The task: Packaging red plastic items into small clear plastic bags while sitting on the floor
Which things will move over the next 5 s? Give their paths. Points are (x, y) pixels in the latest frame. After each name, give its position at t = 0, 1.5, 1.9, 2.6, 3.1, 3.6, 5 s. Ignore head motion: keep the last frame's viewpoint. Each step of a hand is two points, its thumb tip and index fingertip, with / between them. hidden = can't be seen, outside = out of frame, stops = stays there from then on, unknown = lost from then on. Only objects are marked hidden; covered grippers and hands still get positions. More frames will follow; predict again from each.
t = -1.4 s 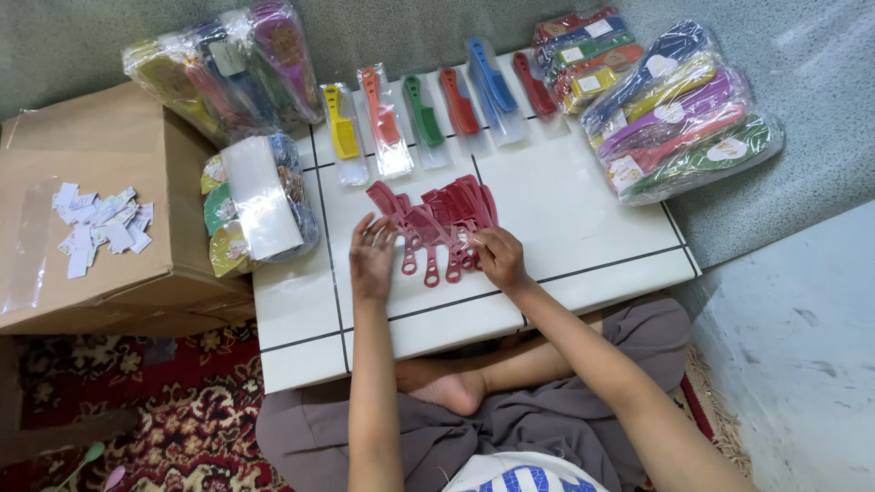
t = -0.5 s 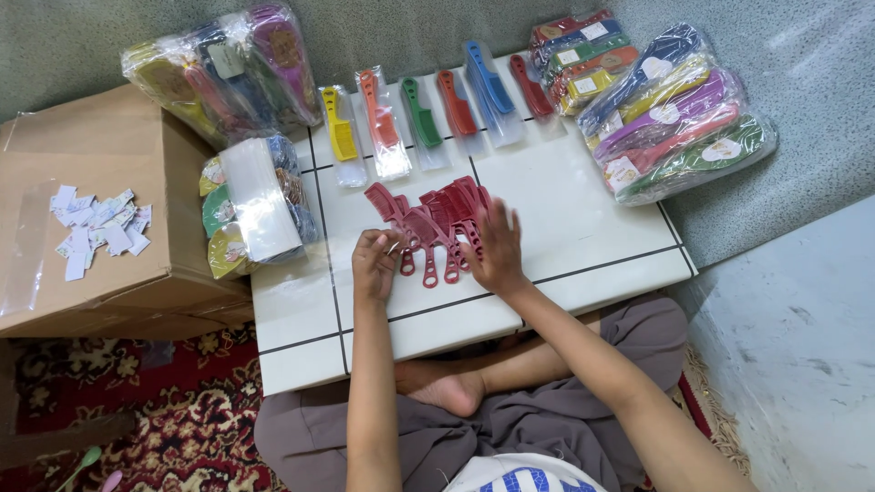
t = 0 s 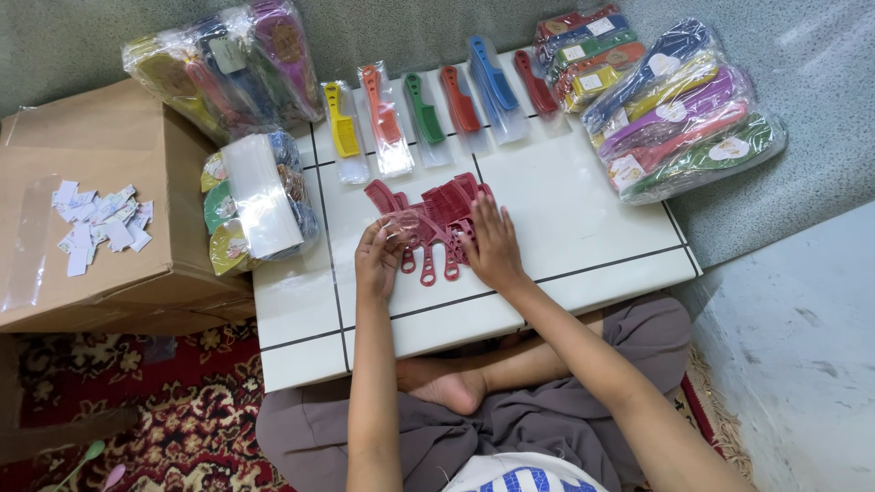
red plastic comb: (479, 219) (495, 227) (491, 238) (482, 228) (480, 229) (482, 232) (456, 231)
clear plastic sleeve: (410, 227) (369, 234) (371, 232) (372, 231) (373, 231) (390, 232) (416, 231)
left hand: (383, 230)/(386, 219) (400, 232)/(398, 242) (396, 231)/(395, 242) (397, 233)/(397, 241) (397, 231)/(396, 240) (402, 231)/(401, 239) (416, 233)/(416, 233)
right hand: (460, 235)/(469, 201) (488, 238)/(529, 199) (502, 214)/(506, 207) (507, 220)/(521, 209) (505, 223)/(519, 214) (506, 223)/(521, 215) (486, 230)/(491, 226)

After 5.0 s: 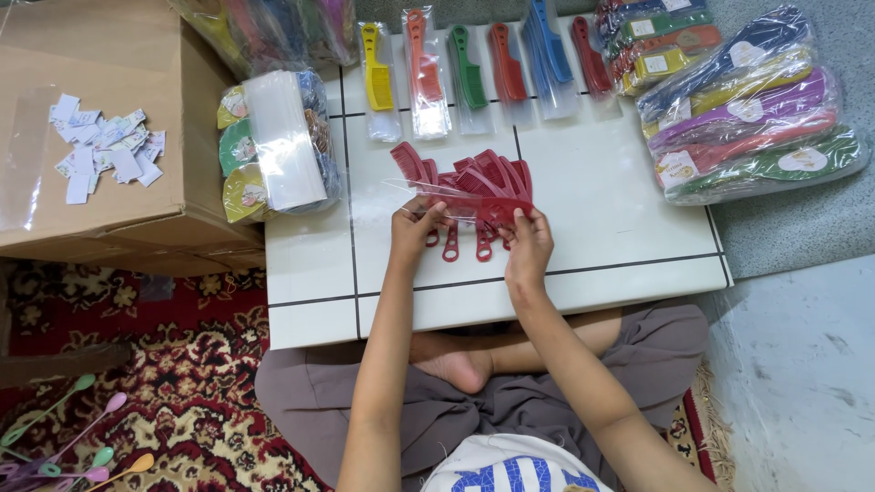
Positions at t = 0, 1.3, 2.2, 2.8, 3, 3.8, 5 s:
red plastic comb: (485, 206) (446, 202) (442, 210) (446, 205) (453, 205) (457, 199) (430, 220)
clear plastic sleeve: (444, 201) (432, 195) (420, 194) (435, 189) (443, 188) (458, 204) (433, 225)
left hand: (445, 203)/(444, 204) (444, 204)/(444, 205) (435, 199)/(434, 206) (459, 218)/(457, 231) (450, 209)/(455, 226) (464, 221)/(454, 244) (417, 195)/(439, 182)
right hand: (517, 210)/(523, 207) (464, 223)/(469, 195) (471, 242)/(473, 214) (470, 238)/(472, 220) (470, 237)/(473, 221) (470, 246)/(473, 225) (451, 260)/(447, 245)

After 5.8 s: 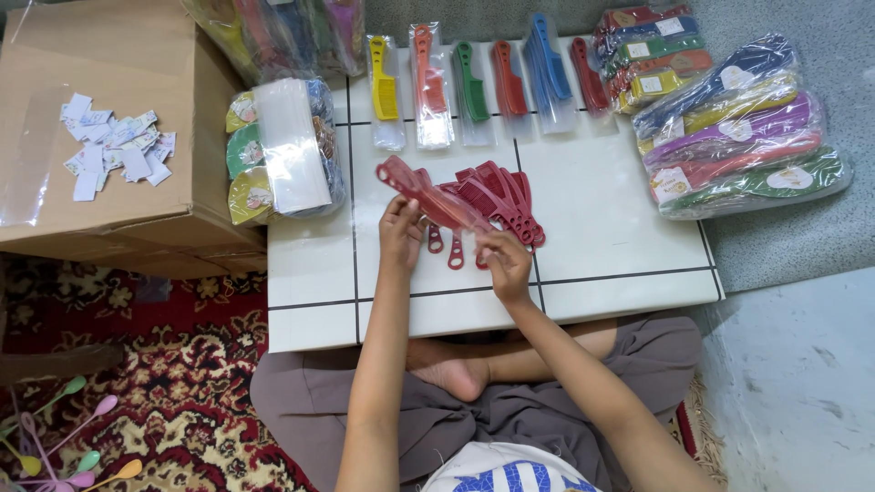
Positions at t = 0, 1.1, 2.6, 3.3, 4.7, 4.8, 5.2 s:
red plastic comb: (428, 197) (592, 74) stops
clear plastic sleeve: (437, 204) (597, 86) stops
clear plastic sleeve: hidden hidden hidden hidden (478, 229) (471, 221) (451, 210)
left hand: (417, 200)/(411, 197) (440, 207)/(444, 215) (429, 205)/(432, 209) (396, 204)/(393, 198) (475, 227)/(479, 223) (445, 215)/(446, 210) (362, 221)/(360, 216)
right hand: (484, 245)/(476, 244) (621, 109)/(619, 108) (606, 130)/(615, 111) (485, 232)/(493, 208) (503, 226)/(504, 219) stops

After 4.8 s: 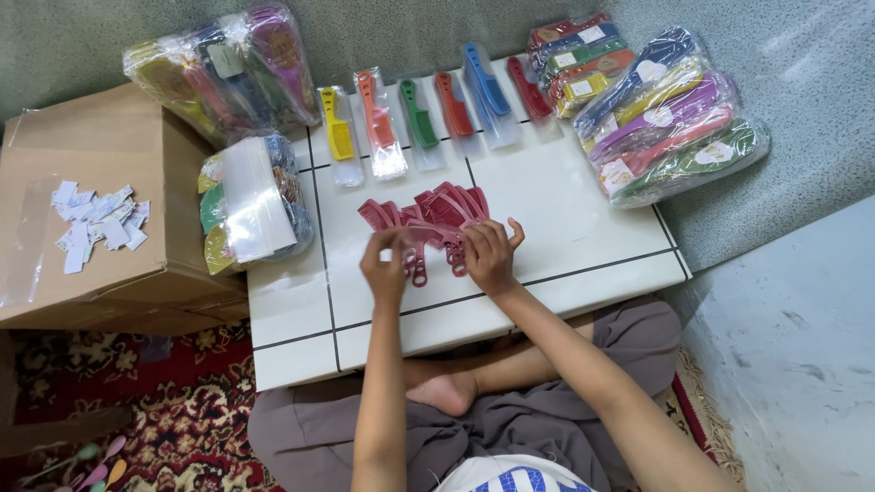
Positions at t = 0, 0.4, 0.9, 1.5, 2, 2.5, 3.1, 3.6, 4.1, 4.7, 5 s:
red plastic comb: hidden hidden hidden hidden hidden hidden hidden (472, 243) (455, 255) (437, 238) (447, 231)
clear plastic sleeve: (427, 235) (407, 227) (402, 259) (403, 240) (399, 247) (394, 248) (381, 231) (368, 244) (366, 258) (358, 259) (357, 249)
clear plastic sleeve: hidden (356, 251) (313, 271) stops
left hand: (402, 233)/(401, 228) (328, 250)/(326, 246) (399, 273)/(401, 267) (377, 230)/(382, 222) (392, 250)/(395, 211) (397, 238)/(409, 231) (377, 233)/(366, 211) (387, 236)/(385, 230) (401, 236)/(401, 232) (390, 230)/(388, 225) (382, 227)/(381, 231)
right hand: (461, 233)/(460, 229) (459, 233)/(462, 232) (433, 269)/(441, 240) (439, 247)/(443, 230) (452, 248)/(448, 243) (451, 240)/(450, 227) (457, 239)/(457, 234) (463, 235)/(466, 226) (463, 260)/(454, 237) (445, 250)/(444, 240) (460, 237)/(453, 233)

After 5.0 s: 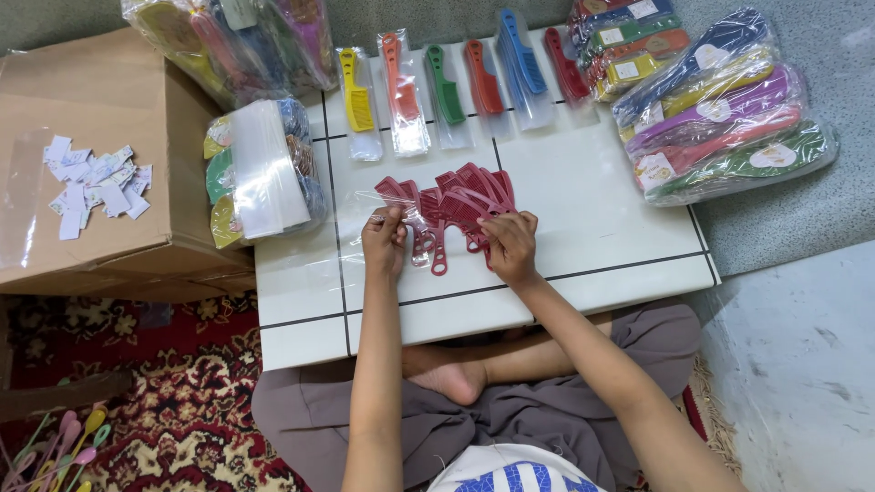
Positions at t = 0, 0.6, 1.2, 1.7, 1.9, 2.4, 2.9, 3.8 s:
red plastic comb: (469, 219) (467, 221) (466, 221) (466, 220) (466, 220) (466, 220) (452, 223) (424, 214)
clear plastic sleeve: (369, 230) (373, 222) (372, 222) (365, 206) (360, 197) (364, 198) (379, 194) (392, 200)
left hand: (397, 208)/(395, 212) (408, 210)/(406, 215) (412, 212)/(410, 214) (408, 211)/(404, 221) (405, 209)/(401, 222) (409, 208)/(404, 222) (431, 218)/(427, 220) (396, 203)/(398, 210)
right hand: (481, 227)/(475, 222) (482, 226)/(475, 222) (481, 227)/(473, 222) (485, 225)/(477, 219) (484, 225)/(476, 221) (482, 227)/(476, 222) (476, 228)/(470, 223) (465, 239)/(458, 232)

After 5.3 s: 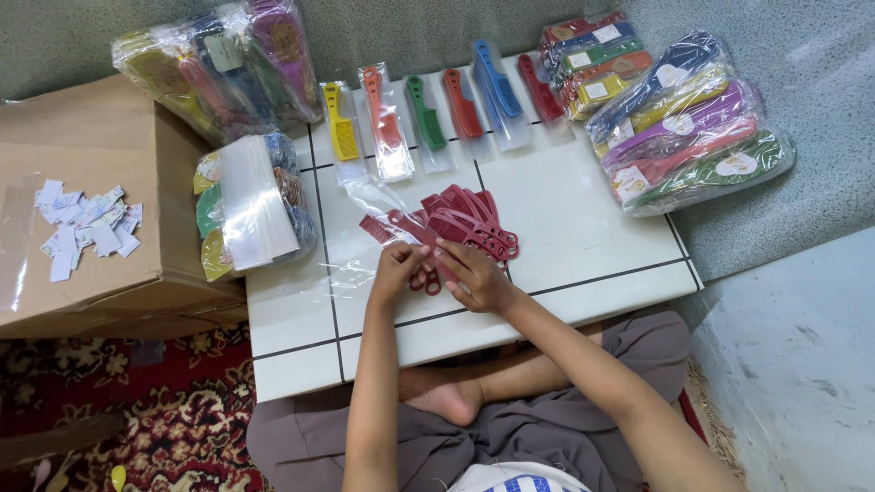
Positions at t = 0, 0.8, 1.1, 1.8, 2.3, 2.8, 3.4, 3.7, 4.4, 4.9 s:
red plastic comb: (425, 242) (430, 242) (431, 234) (428, 225) (432, 222) (429, 224) (428, 222) (428, 220) (418, 231) (409, 234)
clear plastic sleeve: (392, 215) (426, 233) (431, 237) (430, 230) (433, 229) (434, 235) (431, 230) (432, 228) (424, 236) (419, 238)
left hand: (429, 242)/(426, 259) (432, 250)/(428, 267) (437, 253)/(433, 267) (439, 255)/(437, 269) (434, 250)/(439, 260) (436, 253)/(437, 268) (431, 243)/(436, 260) (432, 245)/(439, 262) (409, 233)/(408, 213) (405, 233)/(405, 232)
right hand: (446, 283)/(433, 255) (435, 291)/(426, 263) (436, 282)/(431, 264) (447, 272)/(435, 265) (449, 269)/(444, 269) (447, 270)/(441, 254) (448, 266)/(444, 262) (451, 264)/(451, 264) (455, 259)/(451, 254) (446, 274)/(435, 260)

